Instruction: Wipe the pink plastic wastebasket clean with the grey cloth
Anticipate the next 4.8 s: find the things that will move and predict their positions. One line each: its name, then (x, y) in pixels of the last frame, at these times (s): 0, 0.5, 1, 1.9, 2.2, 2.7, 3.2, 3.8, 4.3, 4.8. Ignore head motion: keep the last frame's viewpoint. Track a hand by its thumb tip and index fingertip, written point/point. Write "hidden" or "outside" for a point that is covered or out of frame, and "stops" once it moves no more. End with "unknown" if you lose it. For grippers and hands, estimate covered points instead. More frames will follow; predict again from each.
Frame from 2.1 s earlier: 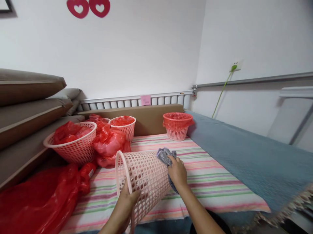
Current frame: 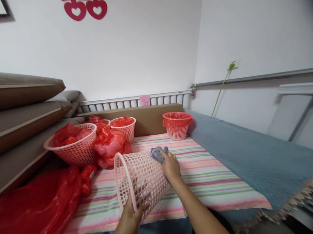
grey cloth: (159, 155) (163, 158) (128, 165) (158, 157) (126, 166) (161, 153) (148, 157) (153, 154) (159, 155) (132, 160)
left hand: (144, 198)/(135, 179) (141, 186)/(131, 170) (141, 191)/(134, 176) (142, 192)/(133, 172) (142, 194)/(137, 180) (147, 199)/(137, 177) (141, 186)/(130, 169) (145, 196)/(133, 174) (146, 199)/(137, 179) (147, 201)/(144, 181)
right hand: (164, 161)/(159, 153) (169, 163)/(164, 154) (134, 177)/(126, 164) (164, 166)/(158, 156) (133, 179)/(124, 166) (168, 158)/(163, 152) (155, 166)/(149, 156) (160, 160)/(154, 153) (164, 160)/(159, 153) (143, 168)/(135, 159)

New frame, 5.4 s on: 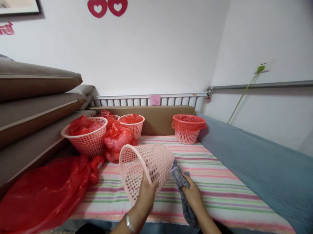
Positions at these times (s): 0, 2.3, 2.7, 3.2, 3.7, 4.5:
pink plastic wastebasket: (145, 170) (161, 170) (161, 173) (161, 168) (155, 169) (151, 164)
grey cloth: (182, 185) (157, 176) (150, 187) (156, 175) (144, 182) (150, 165)
left hand: (161, 179)/(152, 161) (142, 182)/(144, 190) (141, 184)/(145, 191) (141, 183)/(144, 191) (136, 177)/(140, 185) (131, 173)/(134, 175)
right hand: (184, 185)/(180, 173) (152, 162)/(154, 159) (153, 193)/(152, 183) (153, 161)/(154, 160) (146, 181)/(146, 174) (152, 159)/(151, 157)

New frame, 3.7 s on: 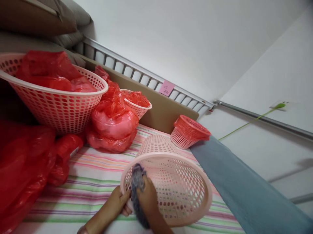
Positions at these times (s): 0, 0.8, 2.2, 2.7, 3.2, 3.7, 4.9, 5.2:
pink plastic wastebasket: (165, 180) (160, 172) (162, 173) (161, 176) (162, 170) (158, 172) (162, 175) (161, 175)
grey cloth: (137, 187) (143, 162) (143, 170) (134, 186) (143, 166) (131, 187) (139, 174) (132, 193)
left hand: (135, 187)/(135, 196) (127, 177)/(129, 178) (128, 182)/(130, 188) (129, 181)/(130, 187) (128, 179)/(129, 183) (129, 182)/(131, 188) (127, 182)/(130, 181) (127, 180)/(129, 182)
right hand: (142, 187)/(141, 176) (148, 156)/(147, 152) (144, 160)/(145, 156) (140, 186)/(138, 177) (146, 154)/(146, 153) (138, 189)/(136, 180) (142, 172)/(143, 165) (137, 193)/(136, 179)

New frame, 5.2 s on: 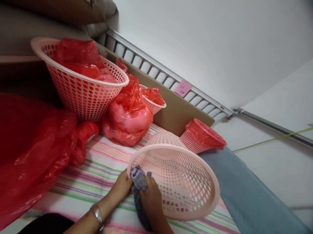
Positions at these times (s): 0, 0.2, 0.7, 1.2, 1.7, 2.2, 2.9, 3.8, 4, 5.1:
pink plastic wastebasket: (172, 175) (173, 174) (173, 169) (169, 172) (175, 170) (168, 170) (177, 177) (170, 175) stops
grey cloth: (139, 186) (147, 165) (150, 162) (138, 183) (149, 164) (146, 164) (150, 169) (136, 186) (142, 176) (139, 183)
left hand: (137, 173)/(139, 176) (137, 176)/(138, 176) (139, 171)/(140, 173) (139, 172)/(139, 180) (144, 180)/(145, 186) (135, 170)/(136, 175) (144, 184)/(145, 187) (136, 173)/(138, 175) (135, 172)/(137, 174) (138, 174)/(138, 179)
right hand: (144, 187)/(144, 174) (152, 163)/(152, 157) (154, 151)/(154, 150) (144, 187)/(143, 176) (152, 150)/(152, 147) (150, 161)/(150, 156) (155, 156)/(154, 154) (142, 194)/(141, 179) (148, 174)/(147, 165) (145, 188)/(144, 175)

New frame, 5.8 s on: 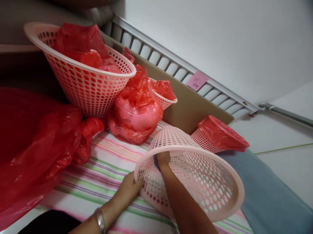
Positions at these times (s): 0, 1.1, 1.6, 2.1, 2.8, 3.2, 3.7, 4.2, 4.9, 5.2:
pink plastic wastebasket: (185, 175) (188, 178) (182, 174) (183, 177) (182, 173) (180, 175) (190, 182) (187, 179) (183, 177) (188, 173)
grey cloth: (156, 162) (156, 166) (155, 161) (150, 186) (155, 160) (148, 178) (157, 171) (158, 162) (153, 163) (157, 163)
left hand: (145, 178)/(146, 179) (147, 181)/(151, 182) (142, 171)/(145, 170) (145, 177)/(149, 176) (144, 175)/(147, 175) (145, 177)/(147, 180) (151, 186)/(152, 187) (144, 174)/(147, 174) (143, 175)/(146, 177) (148, 182)/(151, 184)
right hand: (159, 148)/(160, 147) (160, 152)/(160, 150) (161, 153)/(160, 150) (156, 188)/(154, 176) (159, 148)/(159, 146) (155, 181)/(154, 169) (163, 157)/(162, 154) (163, 154)/(163, 151) (159, 159)/(158, 154) (160, 149)/(160, 149)

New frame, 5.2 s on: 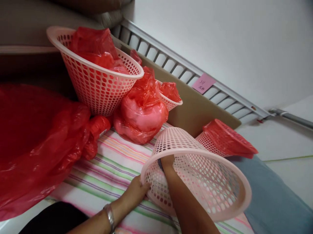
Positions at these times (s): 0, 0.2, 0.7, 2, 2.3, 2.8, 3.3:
pink plastic wastebasket: (191, 175) (188, 174) (183, 176) (195, 191) (195, 187) (189, 181) (186, 181)
grey cloth: (160, 164) (159, 161) (146, 183) (155, 189) (158, 175) (159, 165) (149, 184)
left hand: (151, 182)/(154, 185) (148, 174)/(150, 173) (148, 173)/(148, 177) (155, 187)/(155, 184) (154, 187)/(154, 189) (147, 175)/(150, 172) (148, 174)/(150, 176)
right hand: (163, 151)/(163, 150) (164, 150)/(163, 149) (154, 189)/(152, 175) (159, 192)/(157, 181) (165, 159)/(164, 157) (164, 154)/(163, 153) (154, 188)/(153, 174)

